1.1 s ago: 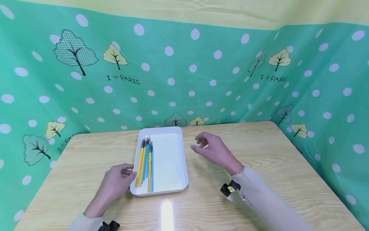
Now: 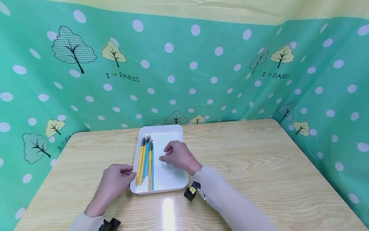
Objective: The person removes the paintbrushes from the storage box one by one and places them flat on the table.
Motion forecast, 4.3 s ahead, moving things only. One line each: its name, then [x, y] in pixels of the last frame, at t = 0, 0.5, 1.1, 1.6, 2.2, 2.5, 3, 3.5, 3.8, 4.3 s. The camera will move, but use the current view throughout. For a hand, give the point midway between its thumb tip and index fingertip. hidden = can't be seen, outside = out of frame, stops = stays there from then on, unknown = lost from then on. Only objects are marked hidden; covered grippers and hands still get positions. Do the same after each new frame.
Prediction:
yellow paintbrush with pink bristles: [150, 164] [150, 164] [151, 162] [151, 162] [152, 161] [152, 159] [157, 158] [164, 157] [168, 156] [179, 154]
right hand: [159, 157] [147, 164] [145, 165] [144, 166] [148, 163] [148, 160] [153, 158] [160, 156] [165, 155] [176, 153]

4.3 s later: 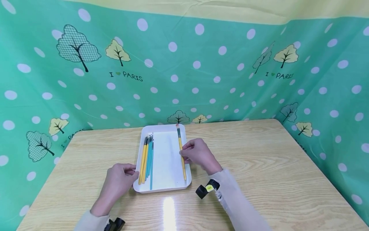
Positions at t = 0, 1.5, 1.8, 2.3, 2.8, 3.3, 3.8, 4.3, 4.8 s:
yellow paintbrush with pink bristles: [182, 153] [197, 154] stops
right hand: [178, 153] [195, 155] [195, 156] [196, 157] [195, 152] [188, 147] [175, 147] [158, 151] [148, 157]

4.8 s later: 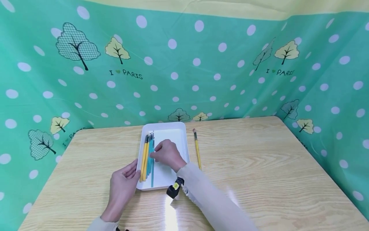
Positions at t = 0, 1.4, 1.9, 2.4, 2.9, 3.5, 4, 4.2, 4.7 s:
thin teal paintbrush: [153, 162] [147, 161] [149, 160] [156, 157] [166, 156] [178, 154] [188, 153] [191, 154] [202, 149]
right hand: [148, 155] [140, 162] [144, 159] [152, 156] [162, 152] [174, 151] [184, 149] [188, 149] [199, 145]

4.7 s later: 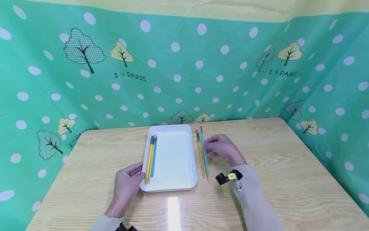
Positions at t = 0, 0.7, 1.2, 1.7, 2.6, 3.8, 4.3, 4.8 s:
thin teal paintbrush: [204, 150] [212, 149] [212, 153] [213, 154] hidden [213, 153] stops
right hand: [202, 146] [210, 146] [209, 151] [210, 151] [188, 142] [153, 162] [149, 165] [145, 170]

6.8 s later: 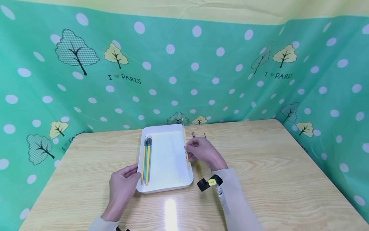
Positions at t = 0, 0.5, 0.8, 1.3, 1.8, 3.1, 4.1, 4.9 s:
thin yellow paintbrush: [186, 145] [198, 144] [203, 145] [212, 147] [218, 150] [219, 155] stops
right hand: [183, 149] [195, 146] [201, 145] [211, 147] [218, 152] [219, 159] [200, 143] [173, 147]

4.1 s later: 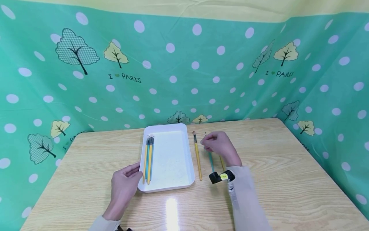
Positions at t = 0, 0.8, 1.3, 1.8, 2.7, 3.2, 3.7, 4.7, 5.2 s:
thick yellow paintbrush with white bristles: [150, 159] [150, 159] [150, 159] [150, 159] [148, 159] [147, 160] [149, 156] [158, 151] [164, 151]
right hand: [201, 142] [174, 147] [160, 156] [153, 160] [143, 169] [143, 170] [145, 167] [155, 162] [162, 160]

